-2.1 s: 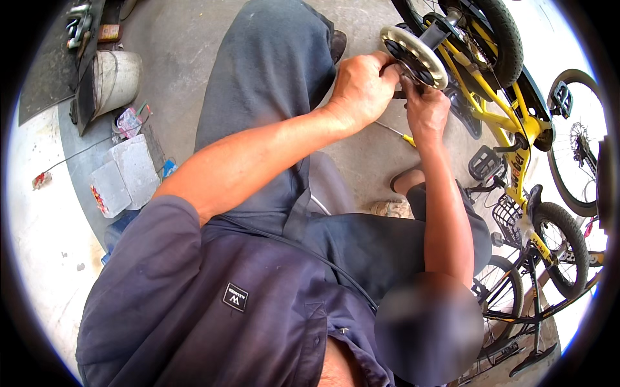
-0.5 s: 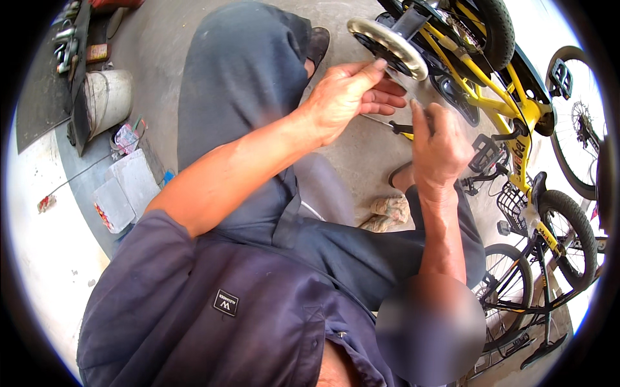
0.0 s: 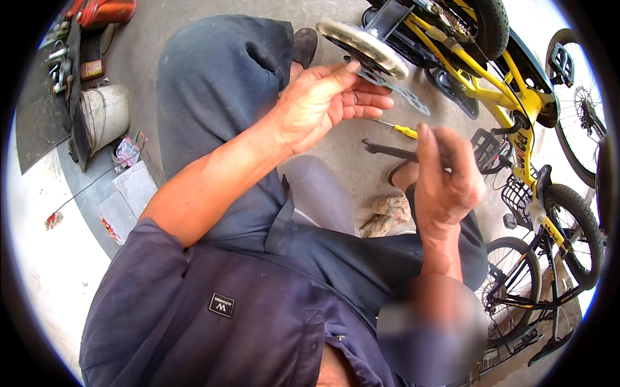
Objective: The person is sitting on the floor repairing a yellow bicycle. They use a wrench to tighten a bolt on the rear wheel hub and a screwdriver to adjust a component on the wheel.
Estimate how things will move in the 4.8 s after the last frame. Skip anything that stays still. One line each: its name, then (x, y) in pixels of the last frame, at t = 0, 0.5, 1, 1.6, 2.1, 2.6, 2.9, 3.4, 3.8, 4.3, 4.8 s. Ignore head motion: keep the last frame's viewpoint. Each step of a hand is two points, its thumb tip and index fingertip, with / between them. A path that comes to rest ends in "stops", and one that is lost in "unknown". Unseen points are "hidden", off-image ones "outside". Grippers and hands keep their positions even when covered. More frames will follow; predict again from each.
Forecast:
flat silver multi-hole wrench: (391, 87) (382, 78) (367, 78) (365, 91) (358, 101) (376, 85) (390, 88) (399, 85) (385, 85) (392, 95) (394, 93)
dark open-end wrench: (405, 154) (414, 146) (406, 136) (377, 154) (375, 159) (385, 151) (390, 148) (402, 138) (399, 145) stops
left hand: (354, 64)/(380, 69) (358, 67)/(370, 73) (358, 77)/(365, 61) (344, 95)/(353, 77) (332, 106)/(349, 85) (349, 69)/(369, 74) (358, 62)/(378, 71) (361, 60)/(384, 71) (351, 65)/(377, 70) (356, 72)/(380, 77) (358, 68)/(381, 80)
right hand: (419, 130)/(434, 135) (429, 123)/(441, 129) (420, 114)/(432, 119) (397, 109)/(401, 112) (401, 110)/(398, 100) (408, 110)/(408, 107) (417, 105)/(416, 105) (428, 100)/(427, 102) (417, 113)/(426, 109) (417, 126)/(429, 114) (422, 122)/(431, 114)

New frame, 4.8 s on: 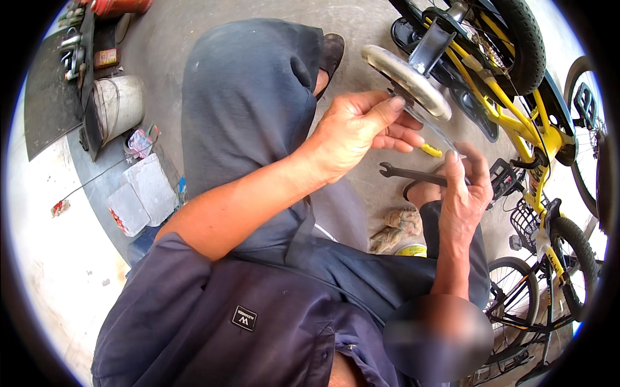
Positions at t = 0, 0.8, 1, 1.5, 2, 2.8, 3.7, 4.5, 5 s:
flat silver multi-hole wrench: (426, 123) (430, 127) (427, 126) (425, 139) (419, 140) (437, 122) (445, 106) (443, 99) (429, 108)
dark open-end wrench: (422, 176) (425, 182) (424, 183) (423, 191) (434, 186) (453, 178) (472, 157) (439, 134) (430, 133)
left hand: (397, 97)/(415, 109) (396, 93)/(414, 109) (395, 94)/(412, 107) (381, 88)/(412, 110) (372, 86)/(397, 105) (390, 96)/(393, 103) (406, 83)/(413, 89) (406, 71)/(413, 81) (406, 81)/(423, 86)
right hand: (449, 154)/(458, 145) (452, 166)/(465, 154) (451, 165)/(463, 152) (446, 185)/(463, 174) (444, 188)/(466, 169) (469, 166)/(487, 154) (505, 125)/(505, 112) (456, 100)/(446, 73) (455, 103)/(444, 78)

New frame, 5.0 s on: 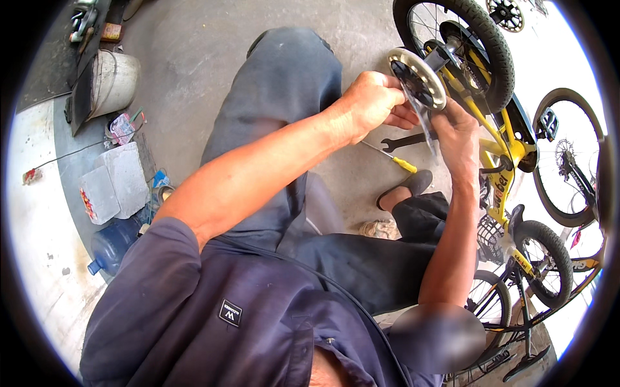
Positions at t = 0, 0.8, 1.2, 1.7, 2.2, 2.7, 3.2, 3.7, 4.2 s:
flat silver multi-hole wrench: (420, 116) (421, 125) (426, 125) (430, 121) (429, 122) (429, 122) (431, 122) (435, 114) (435, 107)
left hand: (406, 93)/(417, 99) (405, 97)/(417, 104) (408, 94)/(413, 103) (401, 80)/(412, 101) (409, 81)/(412, 96) (406, 93)/(415, 98) (401, 95)/(407, 99) (408, 91)/(409, 96) (408, 86)/(411, 92)

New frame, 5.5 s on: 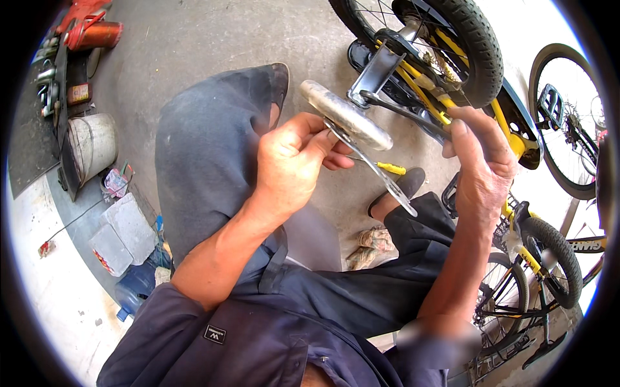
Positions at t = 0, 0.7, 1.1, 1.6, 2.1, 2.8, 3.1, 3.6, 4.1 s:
flat silver multi-hole wrench: hidden (374, 164) (375, 165) (374, 164) (374, 164) (382, 156) stops
right hand: (455, 127)/(455, 111) (440, 129)/(447, 122) (427, 145)/(443, 137) (431, 146)/(445, 141) (434, 143)/(446, 138) (432, 136)/(440, 133) (433, 136)/(438, 132) (428, 137)/(429, 131) (426, 134)/(425, 122)

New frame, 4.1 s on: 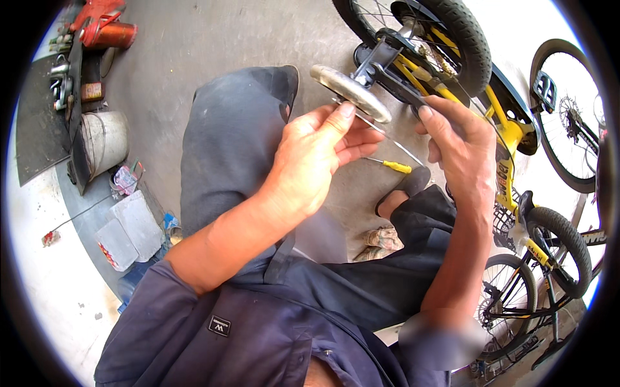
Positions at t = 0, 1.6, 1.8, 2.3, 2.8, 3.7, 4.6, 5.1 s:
dark open-end wrench: (415, 98) (423, 103) (423, 95) (417, 94) (419, 95) (419, 93) (421, 91) (427, 93)
left hand: (344, 103)/(363, 109) (338, 108)/(359, 115) (340, 110)/(359, 116) (340, 108)/(360, 115) (342, 109)/(364, 114) (336, 101)/(368, 112) (368, 119)/(381, 120) (371, 111)/(386, 118)
right hand: (422, 112)/(422, 105) (442, 104)/(440, 106) (441, 89)/(439, 97) (436, 88)/(432, 94) (435, 93)/(433, 98) (435, 88)/(431, 94) (446, 83)/(437, 91) (452, 85)/(442, 89)

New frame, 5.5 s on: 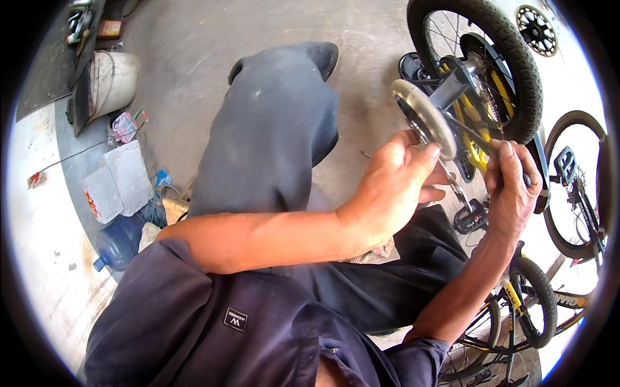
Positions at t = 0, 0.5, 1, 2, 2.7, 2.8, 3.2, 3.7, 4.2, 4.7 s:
flat silver multi-hole wrench: (446, 170) (437, 174) (434, 173) (433, 175) (434, 171) (433, 171) (432, 173) (430, 171) (430, 174) (434, 176)
dark open-end wrench: (480, 140) (478, 146) (464, 147) (483, 144) (479, 133) (476, 136) (474, 139) (501, 124) (510, 121) (496, 126)
left hand: (434, 143)/(438, 147) (424, 145)/(436, 150) (417, 142)/(433, 155) (418, 138)/(431, 155) (423, 138)/(431, 155) (421, 136)/(430, 152) (417, 135)/(430, 151) (417, 134)/(429, 158) (418, 139)/(424, 156) (428, 150)/(422, 150)
right hand: (505, 144)/(493, 144) (498, 151)/(487, 151) (490, 154)/(475, 150) (506, 141)/(498, 152) (489, 124)/(494, 146) (489, 135)/(494, 149) (488, 151)/(487, 151) (518, 137)/(517, 131) (519, 145)/(532, 134) (526, 143)/(524, 132)

